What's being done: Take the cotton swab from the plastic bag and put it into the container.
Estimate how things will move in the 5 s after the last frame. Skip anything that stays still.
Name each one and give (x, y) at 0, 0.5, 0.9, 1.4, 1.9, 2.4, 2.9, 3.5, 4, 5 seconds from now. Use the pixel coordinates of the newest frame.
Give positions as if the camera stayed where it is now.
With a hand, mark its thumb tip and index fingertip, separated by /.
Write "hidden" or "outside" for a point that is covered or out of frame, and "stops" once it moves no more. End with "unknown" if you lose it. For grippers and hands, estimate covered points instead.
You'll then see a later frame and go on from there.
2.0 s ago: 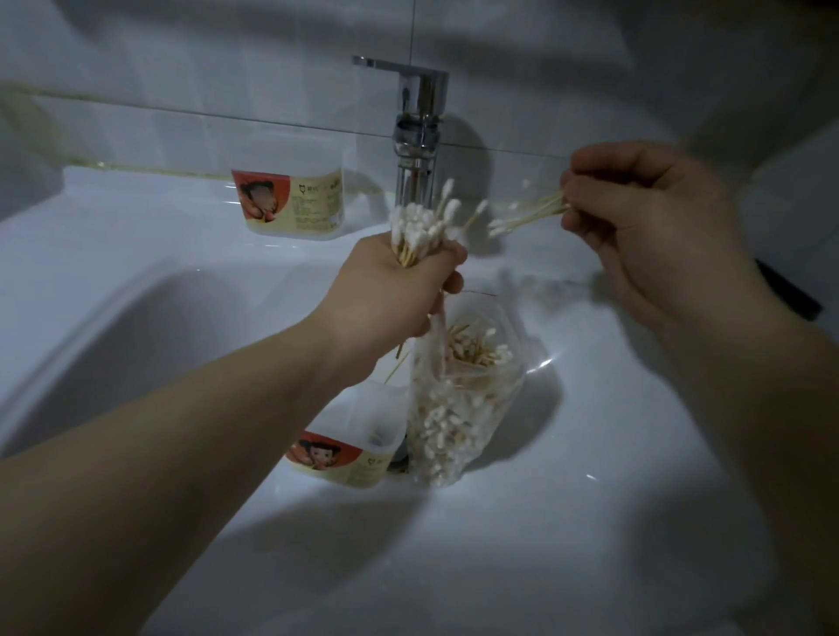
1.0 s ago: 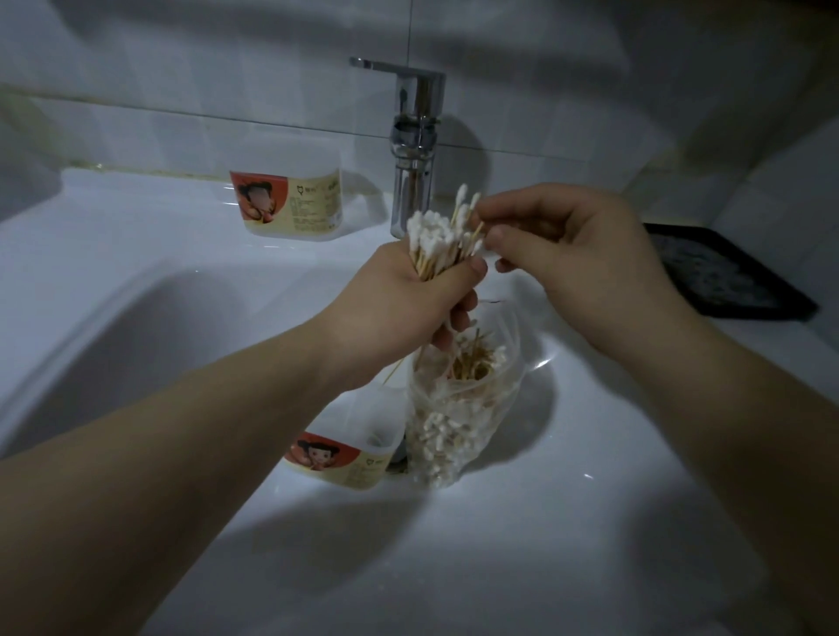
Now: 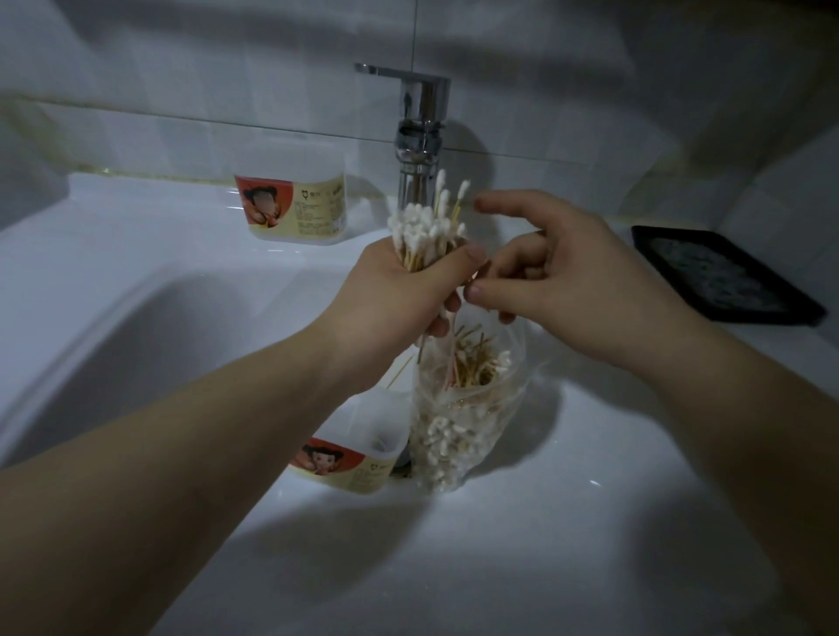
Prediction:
large bundle of cotton swabs: (427, 258) (446, 265) (444, 264) (443, 271) (444, 273) (443, 266) (400, 241) (415, 244) (445, 255) (448, 266)
left hand: (475, 252)/(474, 265) (489, 263)/(484, 291) (488, 261)/(481, 288) (492, 249)/(508, 263) (497, 253)/(512, 266) (494, 262)/(513, 272) (445, 234)/(437, 247) (461, 242)/(454, 255) (485, 258)/(478, 287) (499, 291)/(489, 291)
right hand: (466, 292)/(464, 206) (479, 247)/(466, 177) (452, 288)/(454, 166) (440, 330)/(447, 165) (433, 376)/(436, 180) (435, 334)/(428, 207) (466, 370)/(440, 356) (460, 369)/(460, 364) (485, 364)/(488, 364) (498, 264)/(495, 255)

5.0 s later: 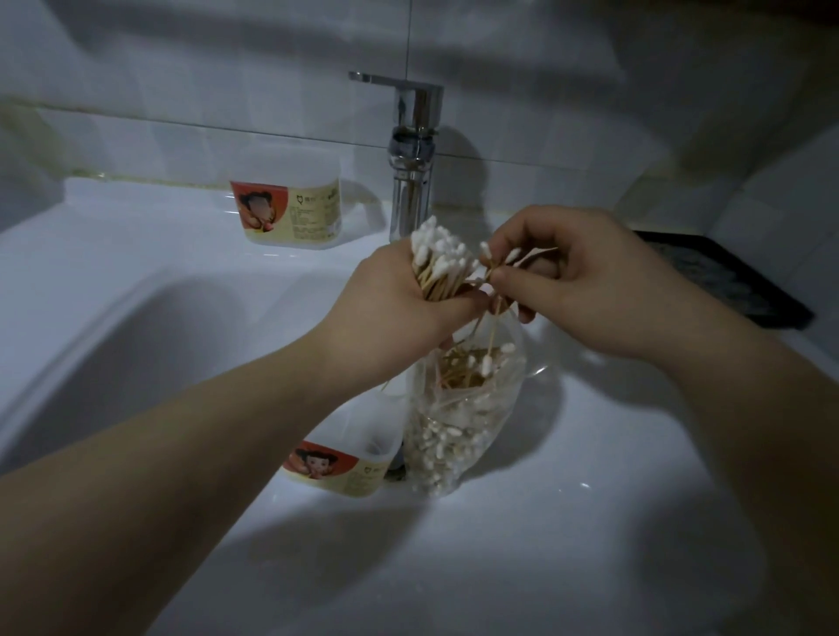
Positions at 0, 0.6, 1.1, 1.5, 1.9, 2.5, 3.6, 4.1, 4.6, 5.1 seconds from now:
large bundle of cotton swabs: (440, 271) (424, 264) (431, 258) (404, 241) (415, 240) (426, 249) (429, 264) (434, 273) (439, 275) (411, 259)
few cotton swabs: (498, 286) (517, 276) (495, 285) (505, 286) (500, 256) (531, 223) hidden hidden hidden hidden
left hand: (490, 296)/(480, 296) (455, 274)/(446, 286) (481, 258)/(455, 287) (445, 256)/(453, 249) (454, 231)/(454, 251) (455, 256)/(457, 272) (474, 270)/(482, 281) (488, 267)/(513, 278) (484, 275)/(509, 280) (461, 247)/(464, 257)
right hand: (490, 269)/(486, 260) (517, 260)/(504, 249) (485, 273)/(471, 261) (498, 277)/(486, 240) (493, 251)/(491, 224) (529, 206)/(523, 186) (442, 362)/(438, 208) (448, 344)/(434, 212) (432, 378)/(426, 208) (450, 319)/(458, 215)

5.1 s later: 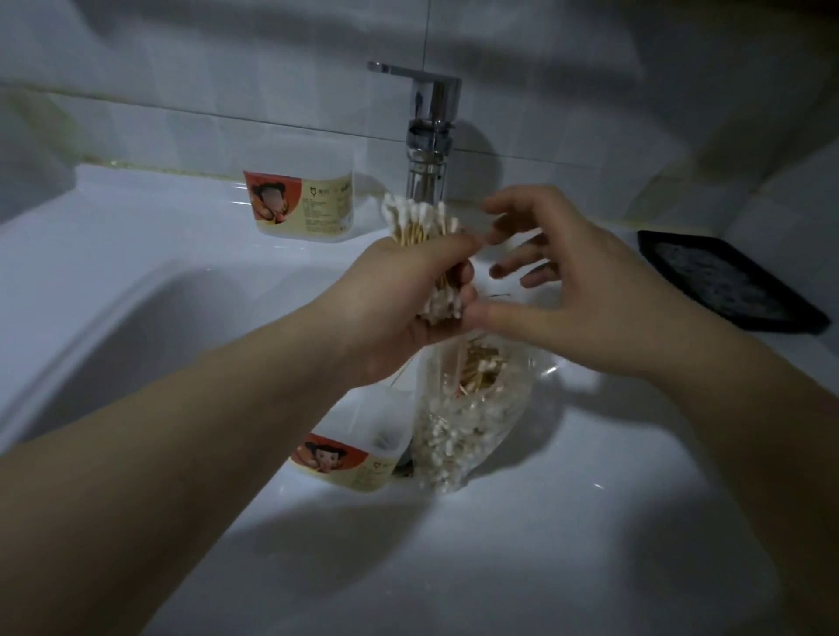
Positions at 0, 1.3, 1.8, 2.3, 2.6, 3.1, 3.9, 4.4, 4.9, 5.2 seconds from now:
large bundle of cotton swabs: (427, 253) (464, 270) (397, 220) (399, 229) (413, 238) (423, 243) (395, 240) (378, 231) (401, 250) (408, 254)
few cotton swabs: hidden hidden (494, 273) (513, 248) (527, 242) (516, 226) (489, 236) (493, 227) (477, 263) (493, 257)
left hand: (479, 242)/(481, 253) (506, 284)/(494, 305) (441, 225)/(440, 229) (443, 231)/(441, 254) (463, 240)/(460, 258) (473, 277)/(461, 271) (459, 229)/(453, 241) (414, 206)/(427, 215) (458, 241)/(441, 249) (449, 237)/(459, 242)
right hand: (467, 315)/(477, 209) (445, 366)/(476, 381) (487, 288)/(494, 292) (501, 259)/(503, 259) (520, 246)/(519, 240) (499, 229)/(499, 226) (465, 251)/(456, 215) (469, 224)/(462, 242) (448, 272)/(431, 214) (478, 242)/(451, 196)

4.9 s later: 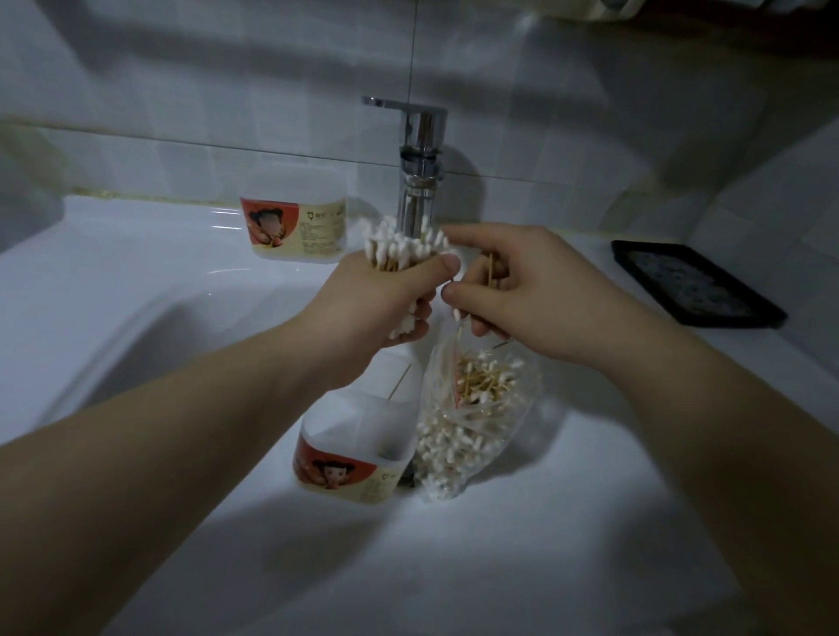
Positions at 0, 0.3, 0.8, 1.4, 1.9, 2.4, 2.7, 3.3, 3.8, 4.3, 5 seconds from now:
large bundle of cotton swabs: (402, 269) (408, 272) (413, 272) (417, 277) (412, 276) (407, 275) (403, 275) (415, 279) (438, 292) (429, 298) (413, 291)
few cotton swabs: hidden hidden hidden hidden hidden hidden hidden hidden (489, 346) (502, 304) (508, 267)
left hand: (455, 258)/(441, 267) (447, 255)/(456, 259) (454, 254)/(475, 251) (462, 272)/(472, 268) (457, 265)/(478, 270) (457, 264)/(454, 271) (451, 264)/(445, 269) (465, 271)/(459, 283) (477, 319)/(467, 324) (455, 318)/(441, 330) (464, 291)/(455, 300)
right hand: (448, 287)/(428, 234) (474, 259)/(446, 217) (482, 231)/(456, 226) (463, 285)/(431, 231) (420, 348)/(416, 249) (446, 318)/(443, 237) (483, 362)/(452, 350) (450, 366)/(474, 384) (472, 333)/(472, 338) (498, 291)/(495, 289) (519, 245)/(516, 244)

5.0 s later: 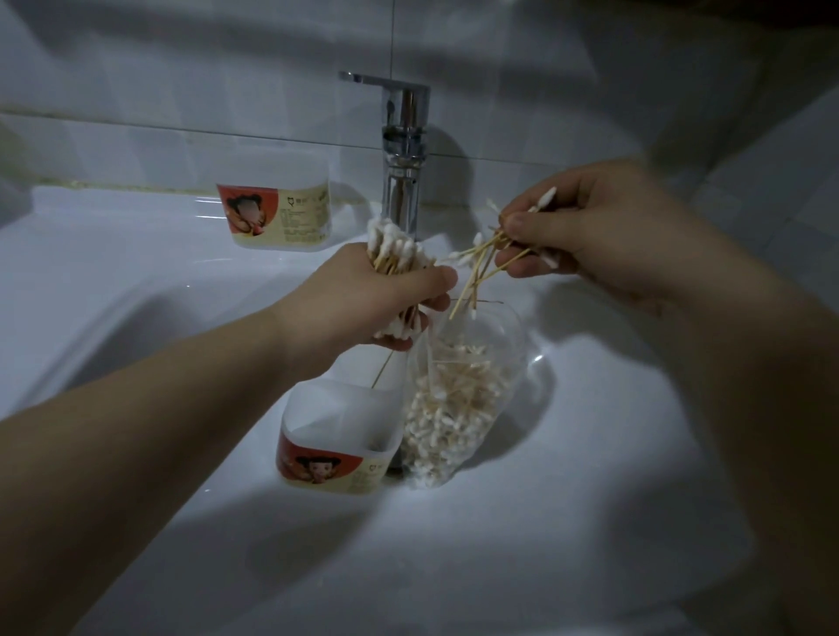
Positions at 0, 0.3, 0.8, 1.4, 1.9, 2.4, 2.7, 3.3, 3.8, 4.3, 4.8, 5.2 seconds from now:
large bundle of cotton swabs: (399, 277) (403, 283) (410, 285) (402, 281) (388, 263) (406, 277) (399, 277) (400, 273) (407, 277) (414, 282) (391, 270) (405, 275)
few cotton swabs: (496, 249) (483, 246) (479, 256) (506, 235) (495, 265) (469, 267) (492, 246) (509, 228) (498, 252) (493, 269) (497, 253) (471, 266)
left hand: (451, 275)/(442, 285) (468, 290)/(465, 287) (474, 281)/(476, 277) (452, 290)/(447, 293) (447, 251)/(427, 260) (466, 303)/(465, 281) (456, 307)/(447, 295) (454, 296)/(444, 278) (452, 293)/(456, 280) (462, 291)/(454, 295) (434, 260)/(435, 260) (450, 276)/(455, 274)
right hand: (506, 226)/(504, 224) (481, 235)/(478, 236) (467, 253)/(466, 244) (521, 224)/(522, 208) (494, 263)/(490, 246) (464, 273)/(459, 255) (489, 250)/(489, 230) (509, 222)/(509, 206) (500, 231)/(478, 228) (473, 265)/(466, 257) (498, 248)/(481, 246) (463, 261)/(440, 253)

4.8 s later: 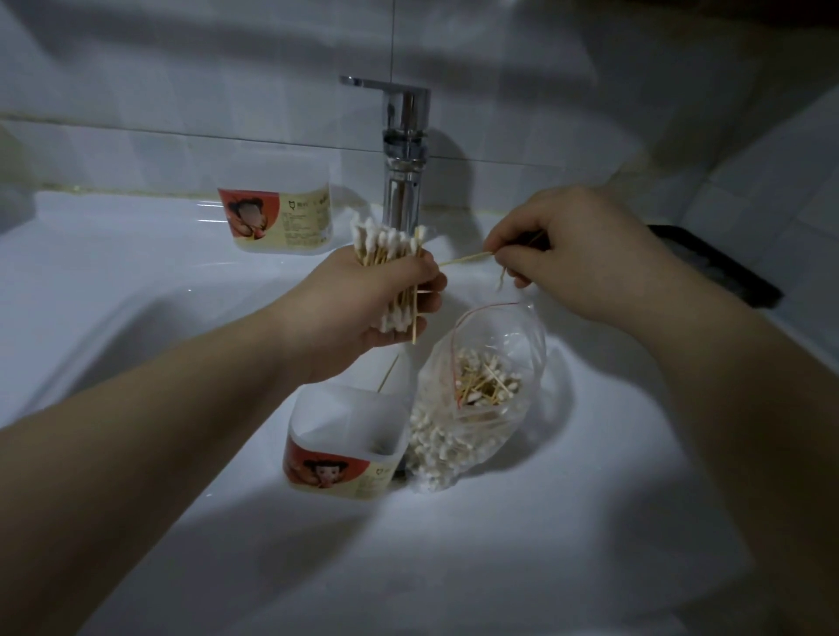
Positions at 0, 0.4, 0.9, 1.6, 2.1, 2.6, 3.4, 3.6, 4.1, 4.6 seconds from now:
large bundle of cotton swabs: (392, 274) (406, 278) (398, 276) (385, 275) (400, 276) (407, 279) (405, 284) stops
few cotton swabs: (498, 256) (472, 269) (483, 258) (485, 260) (475, 260) (468, 258) hidden hidden hidden hidden
left hand: (435, 264)/(437, 263) (451, 279)/(456, 278) (448, 260)/(458, 257) (426, 263)/(425, 270) (448, 282)/(448, 279) (454, 278)/(463, 276) (453, 290)/(455, 280) (448, 318)/(452, 295) (448, 314)/(458, 292) (440, 299)/(440, 284)
right hand: (499, 251)/(482, 249) (464, 264)/(441, 257) (463, 259)/(457, 245) (488, 264)/(471, 252) (465, 266)/(464, 248) (457, 258)/(457, 228) (452, 262)/(421, 242) (439, 282)/(428, 266) (438, 274)/(437, 281) (510, 269)/(505, 265)

